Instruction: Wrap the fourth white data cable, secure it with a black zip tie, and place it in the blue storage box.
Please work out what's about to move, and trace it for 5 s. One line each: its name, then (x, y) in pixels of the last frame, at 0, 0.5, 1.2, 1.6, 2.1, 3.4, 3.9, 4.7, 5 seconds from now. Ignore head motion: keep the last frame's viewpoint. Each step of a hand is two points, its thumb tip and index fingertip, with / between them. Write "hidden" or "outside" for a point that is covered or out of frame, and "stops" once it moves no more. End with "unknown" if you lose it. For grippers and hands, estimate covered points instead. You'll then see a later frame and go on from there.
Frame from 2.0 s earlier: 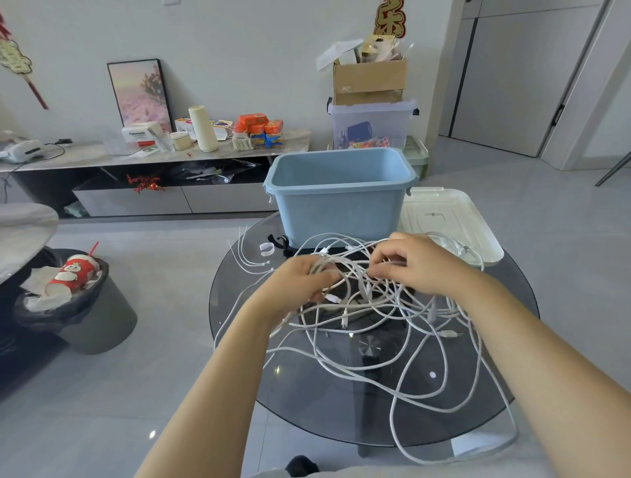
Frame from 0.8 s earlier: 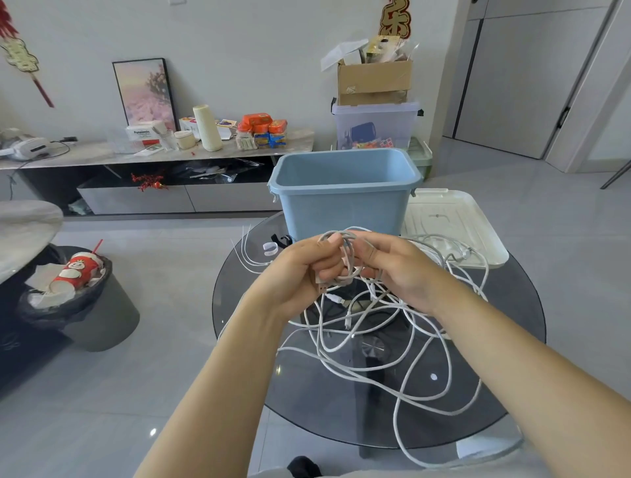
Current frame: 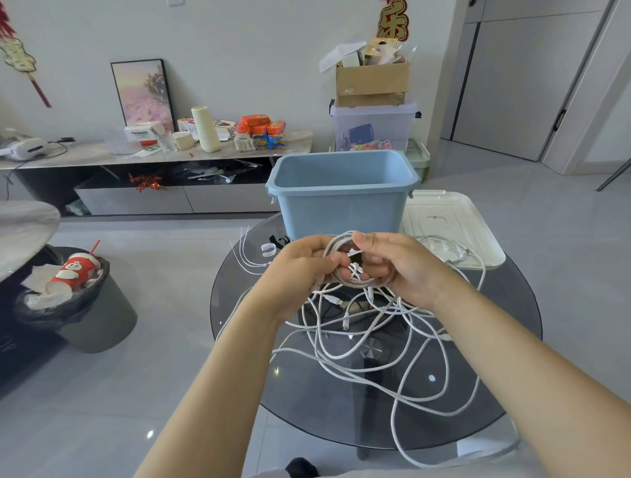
white USB data cable: (351, 259) (353, 264) (351, 259) (339, 253) (294, 231) (306, 242) (357, 268) (292, 254) (293, 250)
left hand: (339, 259)/(351, 253) (340, 241)/(344, 262) (334, 235)/(343, 249) (314, 234)/(320, 246) (268, 218)/(274, 228) (297, 223)/(315, 242) (338, 246)/(345, 265) (272, 240)/(276, 244) (271, 235)/(283, 239)
right hand: (354, 233)/(353, 246) (356, 219)/(354, 254) (354, 227)/(341, 238) (360, 239)/(340, 253) (342, 251)/(321, 255) (336, 250)/(334, 254) (364, 222)/(361, 226) (369, 255)/(359, 262) (369, 260)/(362, 267)

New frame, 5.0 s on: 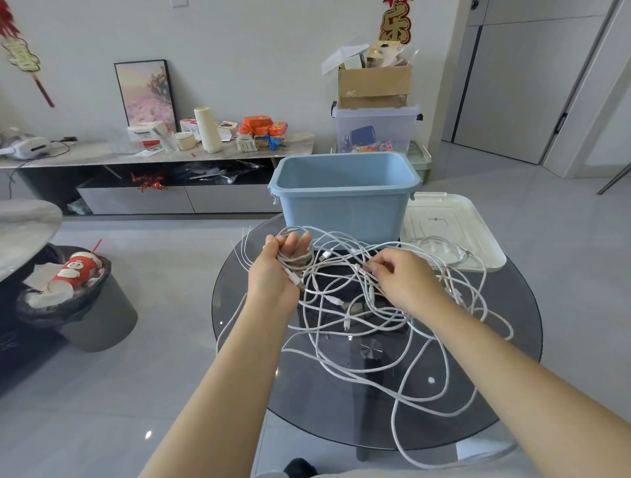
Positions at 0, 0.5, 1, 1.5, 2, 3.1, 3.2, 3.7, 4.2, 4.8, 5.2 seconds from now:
white USB data cable: (296, 250) (308, 249) (346, 266) (352, 265) (361, 256) (347, 251) (341, 248) (306, 227) (297, 238) (314, 245) (350, 276)
left hand: (275, 236)/(286, 239) (288, 230)/(302, 236) (341, 242)/(350, 268) (336, 231)/(343, 254) (342, 235)/(359, 261) (326, 235)/(342, 253) (322, 233)/(334, 249) (283, 209)/(292, 225) (281, 222)/(285, 230) (315, 230)/(331, 232) (339, 239)/(347, 270)
right hand: (371, 261)/(365, 269) (351, 289)/(344, 289) (352, 250)/(352, 251) (366, 227)/(346, 238) (368, 223)/(361, 226) (353, 226)/(348, 214) (355, 229)/(343, 231) (380, 211)/(379, 226) (376, 223)/(381, 230) (336, 278)/(324, 282) (340, 256)/(356, 242)

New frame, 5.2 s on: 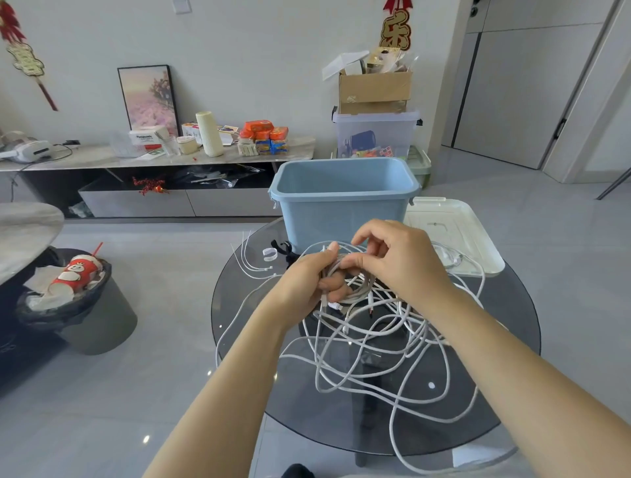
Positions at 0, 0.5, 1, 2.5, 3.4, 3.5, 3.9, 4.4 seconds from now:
white USB data cable: (349, 281) (345, 287) (338, 270) (289, 170) (353, 281) (343, 273) (291, 257) (311, 267)
left hand: (338, 244)/(346, 274) (332, 241)/(336, 282) (315, 232)/(326, 267) (268, 153)/(267, 155) (335, 238)/(351, 272) (320, 231)/(334, 264) (270, 241)/(277, 247) (297, 241)/(330, 255)
right hand: (339, 260)/(354, 247) (341, 243)/(327, 237) (347, 240)/(329, 244) (371, 123)/(376, 142) (330, 247)/(358, 239) (351, 226)/(370, 232) (362, 272)/(369, 302) (334, 279)/(340, 288)

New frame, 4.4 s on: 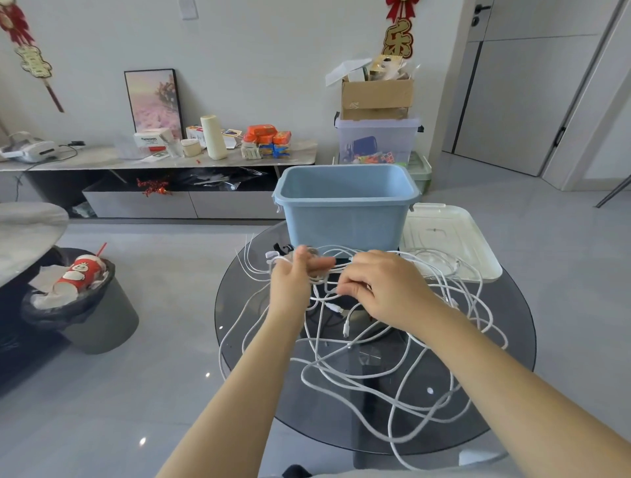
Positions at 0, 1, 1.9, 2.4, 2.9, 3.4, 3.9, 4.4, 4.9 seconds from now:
white USB data cable: (314, 271) (348, 284) (349, 260) (354, 260) (364, 259) (347, 265) (346, 258) (337, 268) (329, 273)
left hand: (300, 245)/(331, 259) (339, 251)/(336, 280) (329, 257)/(349, 268) (332, 259)/(349, 260) (347, 268)/(351, 270) (351, 266)/(349, 272) (345, 264)/(350, 276) (322, 244)/(340, 269) (310, 245)/(322, 267)
right hand: (336, 283)/(341, 292) (361, 245)/(339, 260) (368, 241)/(351, 224) (377, 239)/(360, 225) (391, 239)/(376, 223) (367, 244)/(359, 222) (360, 237)/(355, 243) (347, 241)/(345, 252) (339, 248)/(331, 256)

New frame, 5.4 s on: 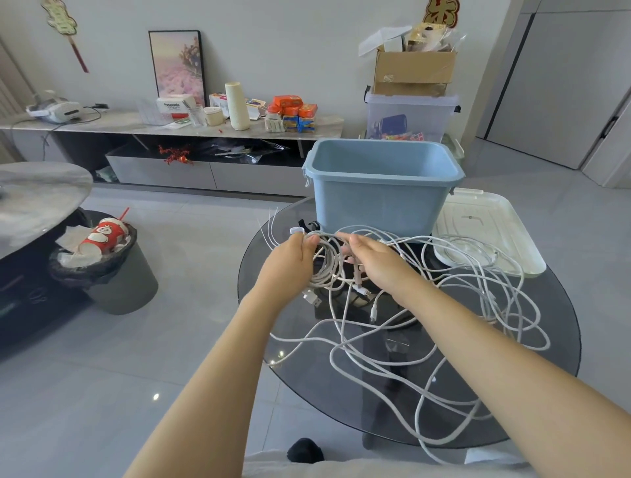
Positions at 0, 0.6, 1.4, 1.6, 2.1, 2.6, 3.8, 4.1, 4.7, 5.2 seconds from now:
white USB data cable: (324, 259) (270, 253) (290, 254) (312, 258) (337, 262) (342, 262) (384, 269) (395, 266) (393, 283) (391, 286)
white zip tie: hidden (288, 241) (303, 209) (333, 226) (413, 239) (405, 240) (381, 229) (405, 203) (435, 221) (422, 250)
left hand: (313, 231)/(307, 255) (253, 224)/(246, 244) (274, 228)/(269, 250) (301, 230)/(302, 247) (322, 232)/(325, 257) (324, 234)/(329, 254) (380, 231)/(370, 257) (392, 232)/(392, 239) (415, 252)/(412, 257) (408, 250)/(413, 262)
right hand: (348, 233)/(333, 230) (305, 242)/(304, 247) (325, 226)/(325, 228) (377, 235)/(373, 236) (452, 249)/(447, 253) (446, 251)/(440, 254) (403, 254)/(401, 254) (408, 246)/(410, 235) (409, 238)/(407, 229) (442, 212)/(421, 214)

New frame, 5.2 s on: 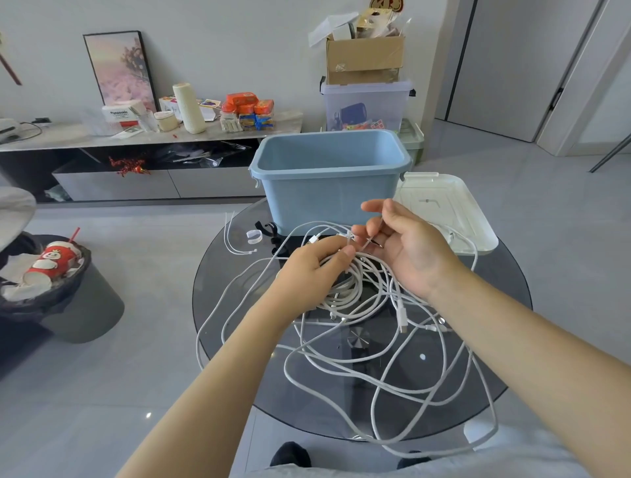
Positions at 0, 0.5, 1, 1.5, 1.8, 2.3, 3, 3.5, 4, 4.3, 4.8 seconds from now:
white USB data cable: (340, 284) (345, 277) (337, 286) (337, 289) (337, 290) (337, 290) (331, 288) (333, 278) (332, 272) (332, 274) (320, 258)
white zip tie: (367, 242) (342, 232) (338, 245) (342, 240) (345, 241) (341, 251) (341, 241) (338, 237) (345, 224) (348, 224) (328, 227)
left hand: (353, 245)/(360, 256) (349, 236)/(361, 233) (339, 227)/(347, 250) (343, 238)/(351, 253) (349, 235)/(356, 254) (342, 236)/(358, 248) (340, 240)/(343, 239) (326, 239)/(335, 234) (326, 239)/(335, 240) (325, 257)/(328, 237) (311, 241)/(311, 229)
right hand: (383, 202)/(361, 206) (368, 206)/(361, 220) (350, 214)/(354, 229) (342, 219)/(348, 244) (341, 222)/(353, 249) (344, 222)/(318, 229) (338, 232)/(339, 234) (364, 208)/(365, 215) (380, 187)/(376, 193) (381, 190)/(382, 189) (351, 206)/(346, 197)

